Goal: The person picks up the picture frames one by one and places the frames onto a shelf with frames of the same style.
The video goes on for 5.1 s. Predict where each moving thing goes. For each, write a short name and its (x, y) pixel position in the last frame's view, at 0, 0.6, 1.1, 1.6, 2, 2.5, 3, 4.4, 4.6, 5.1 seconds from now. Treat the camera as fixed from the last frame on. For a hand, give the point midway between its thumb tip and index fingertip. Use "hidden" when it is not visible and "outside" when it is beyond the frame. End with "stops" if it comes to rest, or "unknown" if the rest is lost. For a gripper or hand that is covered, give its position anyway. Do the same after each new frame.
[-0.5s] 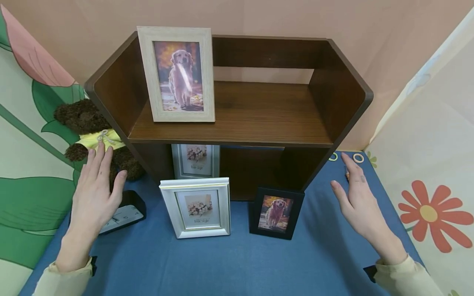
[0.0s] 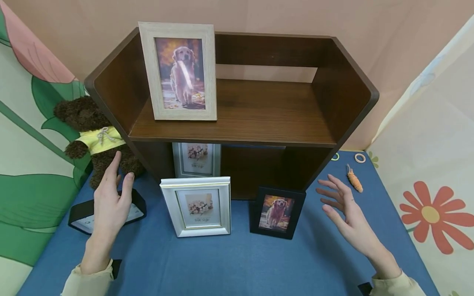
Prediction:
left hand: (124, 162) (134, 161) (135, 158) (143, 157) stops
right hand: (322, 190) (302, 208) (297, 208) (297, 207) (296, 206) (296, 207) (297, 208) (295, 208) (297, 207) (299, 203)

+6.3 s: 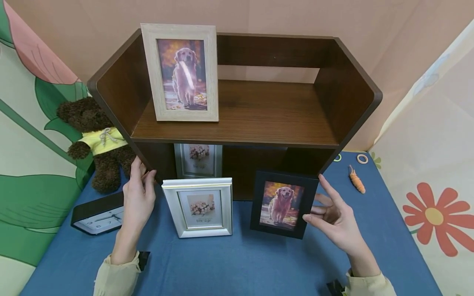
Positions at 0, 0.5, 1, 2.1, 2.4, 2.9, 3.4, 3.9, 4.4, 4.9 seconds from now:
black picture frame with dog photo: (283, 205) (285, 198) (287, 195) (289, 179) (289, 176) (290, 170) (292, 159) (296, 144) (297, 132) (296, 111)
right hand: (310, 197) (312, 191) (316, 188) (322, 171) (324, 168) (327, 162) (328, 151) (331, 137) (336, 122) (337, 104)

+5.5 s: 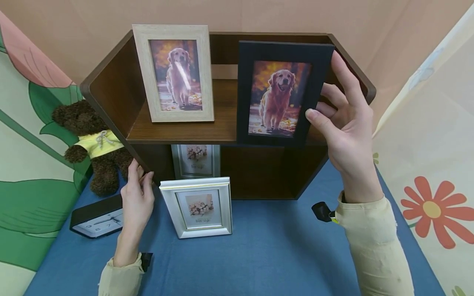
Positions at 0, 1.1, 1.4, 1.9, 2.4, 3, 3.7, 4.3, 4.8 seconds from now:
black picture frame with dog photo: (282, 95) (279, 77) stops
right hand: (319, 83) (310, 64) (308, 63) (306, 65) (311, 66) (315, 102) (286, 158) (242, 200) (230, 205)

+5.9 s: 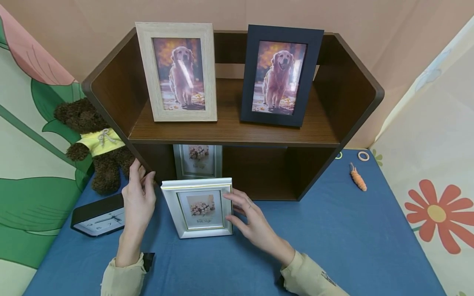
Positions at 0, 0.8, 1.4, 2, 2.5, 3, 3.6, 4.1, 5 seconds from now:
silver picture frame with flower photo: (200, 208) (200, 209) (208, 206) (217, 202) (228, 191) (241, 182) (253, 174) (260, 167) (261, 161)
right hand: (222, 207) (223, 206) (231, 204) (241, 199) (252, 188) (265, 178) (276, 166) (282, 160) (284, 155)

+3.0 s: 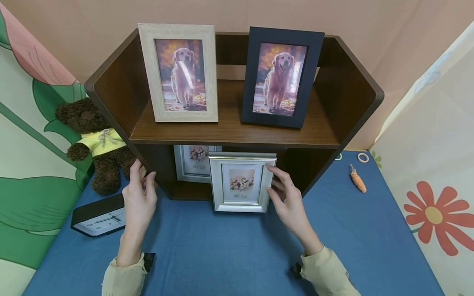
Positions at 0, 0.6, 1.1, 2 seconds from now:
silver picture frame with flower photo: (241, 183) (254, 174) (260, 168) (262, 162)
right hand: (265, 179) (276, 167) (282, 161) (284, 156)

